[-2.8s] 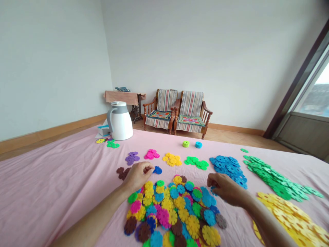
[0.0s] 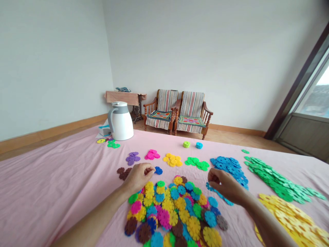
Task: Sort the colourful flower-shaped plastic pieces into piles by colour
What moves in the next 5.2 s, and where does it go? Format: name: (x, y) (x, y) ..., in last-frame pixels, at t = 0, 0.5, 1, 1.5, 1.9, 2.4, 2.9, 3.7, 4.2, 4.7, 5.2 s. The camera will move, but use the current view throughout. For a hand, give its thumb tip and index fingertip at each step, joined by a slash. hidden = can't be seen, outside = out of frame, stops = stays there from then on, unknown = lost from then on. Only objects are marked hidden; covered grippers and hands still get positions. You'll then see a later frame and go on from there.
greyish purple flower piece: (222, 222) (222, 222) (222, 222) (222, 222) (222, 222) (221, 221) hidden hidden (137, 163) hidden hidden
light blue flower piece: (212, 202) (212, 202) (211, 201) (211, 203) (215, 187) (215, 187) hidden hidden hidden hidden hidden
left hand: (155, 171)/(157, 174) (155, 171)/(157, 174) (155, 172)/(157, 174) (155, 171)/(157, 174) (155, 171)/(157, 174) (155, 173)/(158, 175) (156, 173)/(158, 176) (176, 189)/(177, 189) (137, 161)/(138, 161) (147, 162)/(150, 162) (177, 169)/(180, 154)
right hand: (213, 183)/(212, 185) (216, 185)/(216, 187) (220, 203)/(213, 199) (220, 205)/(214, 202) (221, 187)/(219, 187) (227, 221)/(219, 211) (204, 208)/(199, 203) (177, 190)/(176, 188) (190, 176)/(190, 175) (195, 176)/(193, 175) (194, 176)/(193, 177)

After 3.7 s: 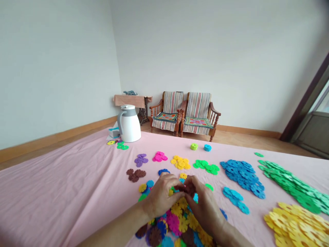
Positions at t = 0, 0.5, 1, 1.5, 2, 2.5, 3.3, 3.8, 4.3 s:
small bunch of yellow flower pieces: (180, 163) (180, 163) (180, 163) (184, 164) (186, 160) (186, 153) (182, 155) stops
bunch of pink flower pieces: (160, 157) (160, 157) (160, 157) (160, 157) (160, 157) (160, 157) (163, 155) (165, 152) (167, 150)
left hand: (186, 192)/(186, 193) (145, 162)/(147, 163) (155, 164)/(158, 163) (185, 172)/(188, 157) (188, 163)/(191, 160) (190, 154)/(190, 154) (167, 159)/(169, 152) (172, 149)/(174, 147) (173, 157)/(166, 147)
right hand: (186, 194)/(186, 192) (200, 179)/(199, 179) (204, 179)/(203, 179) (204, 179)/(203, 180) (203, 179)/(201, 180) (202, 180)/(200, 182) stops

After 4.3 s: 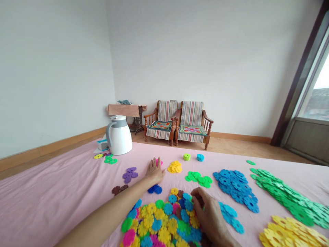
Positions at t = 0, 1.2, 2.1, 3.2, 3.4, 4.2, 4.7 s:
small bunch of green flower pieces: (199, 179) (199, 171) stops
small bunch of light blue flower pieces: (231, 217) hidden (213, 201) (211, 195) stops
heap of mixed-colour flower pieces: (162, 224) (162, 224) (162, 224) (169, 238) (171, 232) (170, 221) (172, 214)
left hand: (165, 170)/(158, 158) (195, 180)/(197, 179) (169, 207)/(175, 209) outside/(171, 230) outside/(178, 214) outside/(161, 224) (159, 211)/(168, 191)
right hand: (193, 197)/(191, 199) (201, 186)/(196, 178) (216, 205)/(209, 193) outside/(174, 239) outside/(174, 219) outside (182, 233)/(177, 205)

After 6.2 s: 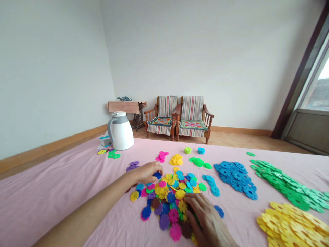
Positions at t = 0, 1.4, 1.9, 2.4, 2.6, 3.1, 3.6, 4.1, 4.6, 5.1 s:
small bunch of dark blue flower pieces: (157, 175) (155, 167) stops
left hand: (155, 179)/(162, 178) (144, 194)/(152, 189) (156, 187)/(166, 183) (156, 187)/(165, 186) (156, 186)/(163, 184) (155, 185)/(162, 184) (160, 187)/(167, 179) (163, 188)/(167, 186) (162, 186)/(166, 187) (161, 186)/(166, 188)
right hand: (189, 211)/(183, 203) (190, 210)/(183, 204) (191, 198)/(186, 196) (177, 169)/(178, 168) (177, 170)/(178, 168) (182, 164)/(180, 164) (178, 179)/(177, 176) (180, 179)/(180, 178) (185, 169)/(185, 171) (176, 192)/(173, 187)

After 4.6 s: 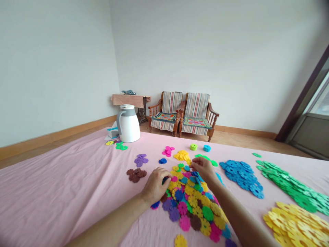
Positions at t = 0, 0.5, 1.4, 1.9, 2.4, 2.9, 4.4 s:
left hand: (171, 178)/(174, 180) (170, 179)/(175, 180) (170, 178)/(174, 180) (170, 179)/(174, 180) (169, 178)/(173, 180) (172, 170)/(180, 169) (188, 166)/(190, 172)
right hand: (193, 165)/(192, 166) (184, 184)/(181, 180) (189, 166)/(185, 165) (183, 165)/(182, 171) (207, 162)/(204, 161) (205, 182)/(200, 177) (209, 180)/(205, 181)

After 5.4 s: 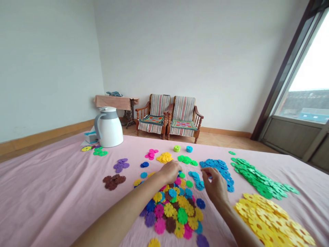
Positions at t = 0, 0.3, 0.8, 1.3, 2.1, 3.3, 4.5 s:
dark blue flower piece: (200, 203) (200, 203) (200, 203) (200, 203) (200, 203) (200, 203) (139, 165)
green flower piece: (189, 184) (189, 184) (189, 184) (189, 183) (184, 177) hidden hidden
left hand: (178, 174)/(181, 177) (179, 167)/(182, 171) (179, 175)/(185, 175) (174, 177)/(173, 183) (177, 173)/(178, 177) (173, 178)/(175, 181) (140, 162)/(139, 164)
right hand: (204, 171)/(202, 172) (209, 169)/(206, 169) (205, 171)/(202, 171) (191, 185)/(189, 183) (187, 177)/(187, 180) (206, 204)/(201, 200) (186, 182)/(186, 186)

